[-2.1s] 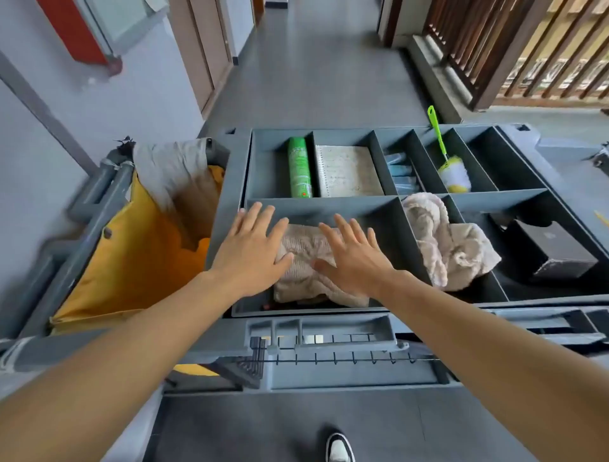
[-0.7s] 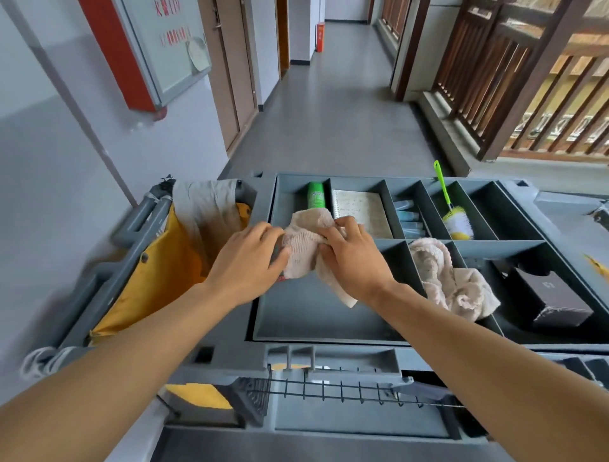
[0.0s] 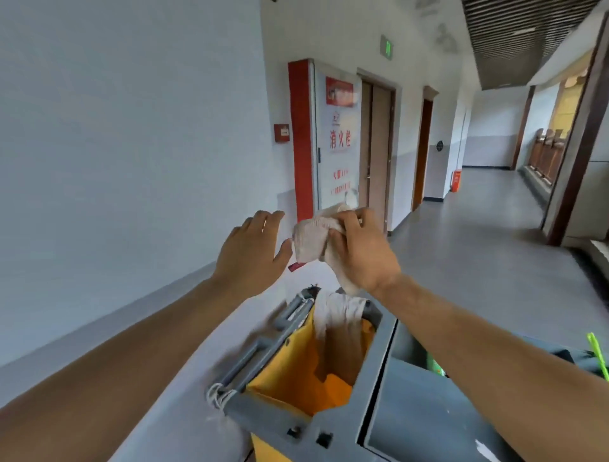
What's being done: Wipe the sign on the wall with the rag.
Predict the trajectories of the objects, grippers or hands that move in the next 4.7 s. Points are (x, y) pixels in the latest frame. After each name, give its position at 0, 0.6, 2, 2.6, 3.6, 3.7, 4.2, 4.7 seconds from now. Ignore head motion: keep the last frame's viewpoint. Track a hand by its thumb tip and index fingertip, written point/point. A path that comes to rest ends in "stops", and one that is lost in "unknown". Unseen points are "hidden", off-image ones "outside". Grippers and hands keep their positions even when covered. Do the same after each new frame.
beige rag with red tag: (319, 239) outside hidden hidden outside outside outside outside
left hand: (290, 240)/(279, 213) outside unknown
right hand: (337, 226)/(339, 218) outside unknown

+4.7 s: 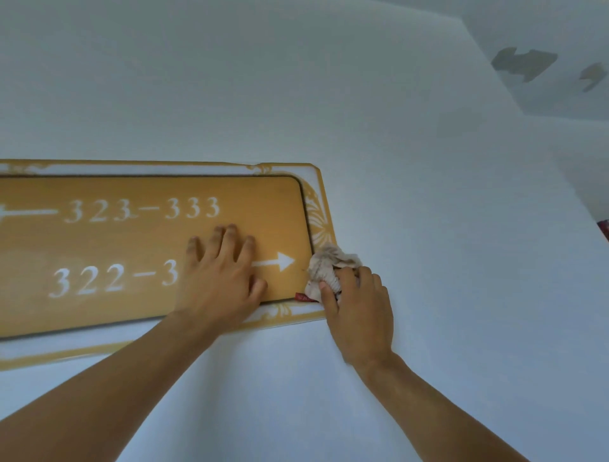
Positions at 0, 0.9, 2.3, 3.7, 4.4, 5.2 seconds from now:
beige rag with red tag: (329, 270) (346, 288) (184, 327) outside outside outside
left hand: (256, 277)/(243, 247) (243, 321)/(233, 291) (13, 389)/(40, 335) outside outside outside
right hand: (327, 286)/(341, 280) (336, 300)/(366, 275) (153, 332)/(205, 329) outside outside outside

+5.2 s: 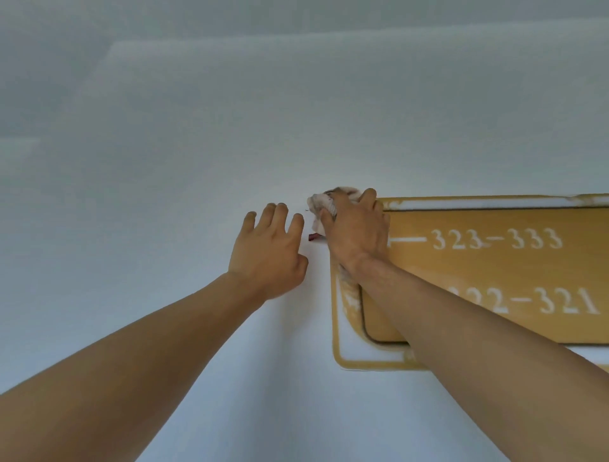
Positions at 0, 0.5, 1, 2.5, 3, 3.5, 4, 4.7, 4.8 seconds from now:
beige rag with red tag: (329, 207) (328, 183) (326, 193) (335, 346) (366, 348) (385, 240) (346, 195) (328, 197) (329, 196)
left hand: (295, 254)/(291, 222) (302, 238)/(302, 213) (298, 240)/(292, 224) (309, 379)/(299, 325) (315, 385)/(304, 328) (364, 299)/(340, 260) (370, 262)/(354, 229) (359, 257)/(344, 231) (368, 262)/(350, 232)
right hand: (326, 206)/(336, 194) (324, 184)/(336, 179) (317, 197)/(339, 184) (321, 354)/(351, 337) (361, 362)/(379, 345) (382, 251)/(386, 227) (353, 198)/(343, 189) (329, 197)/(332, 186) (331, 197)/(333, 185)

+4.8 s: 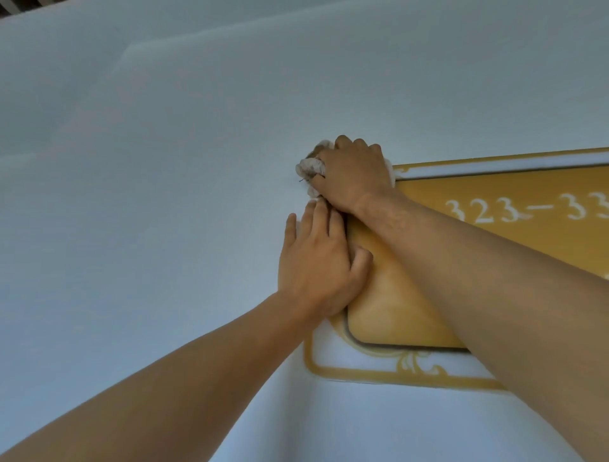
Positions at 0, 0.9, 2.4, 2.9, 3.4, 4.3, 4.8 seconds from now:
beige rag with red tag: (316, 169) (422, 160) outside outside outside outside outside
left hand: (356, 243)/(338, 208) (489, 227)/(446, 207) outside outside outside outside outside
right hand: (316, 168)/(322, 156) (429, 158)/(427, 144) outside outside outside outside outside

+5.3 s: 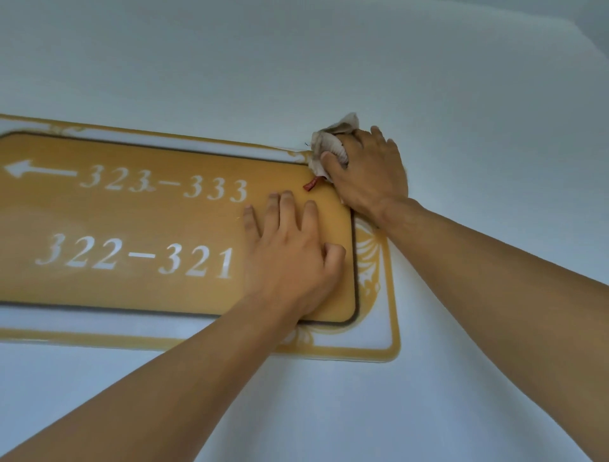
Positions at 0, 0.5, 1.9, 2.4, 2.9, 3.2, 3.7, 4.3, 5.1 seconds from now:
beige rag with red tag: (332, 149) (332, 157) (332, 206) (333, 250) (335, 307) (332, 343) (329, 402) (346, 210) (332, 196)
left hand: (329, 240)/(308, 204) (327, 242)/(306, 213) (310, 268)/(291, 234) (307, 304)/(283, 250) (291, 356)/(275, 289) (291, 377)/(274, 304) (237, 409)/(249, 361) (221, 340)/(235, 335) (231, 266)/(233, 237)
right hand: (331, 153)/(339, 137) (334, 156)/(336, 152) (332, 214)/(336, 196) (331, 264)/(336, 234) (335, 329)/(337, 285) (339, 366)/(333, 318) (334, 423)/(329, 371) (344, 220)/(354, 192) (325, 202)/(347, 185)

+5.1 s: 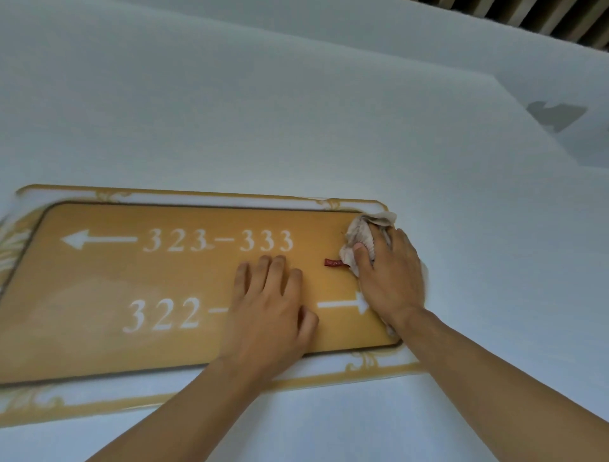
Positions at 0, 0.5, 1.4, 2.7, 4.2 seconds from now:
beige rag with red tag: (364, 238) (360, 211) (295, 206) (18, 200) (122, 224)
left hand: (302, 310)/(290, 283) (306, 311)/(295, 278) (245, 300)/(236, 270) outside (183, 357)/(183, 316)
right hand: (363, 245)/(373, 228) (359, 213)/(367, 205) (288, 208)/(300, 199) outside/(24, 184) (112, 218)/(126, 211)

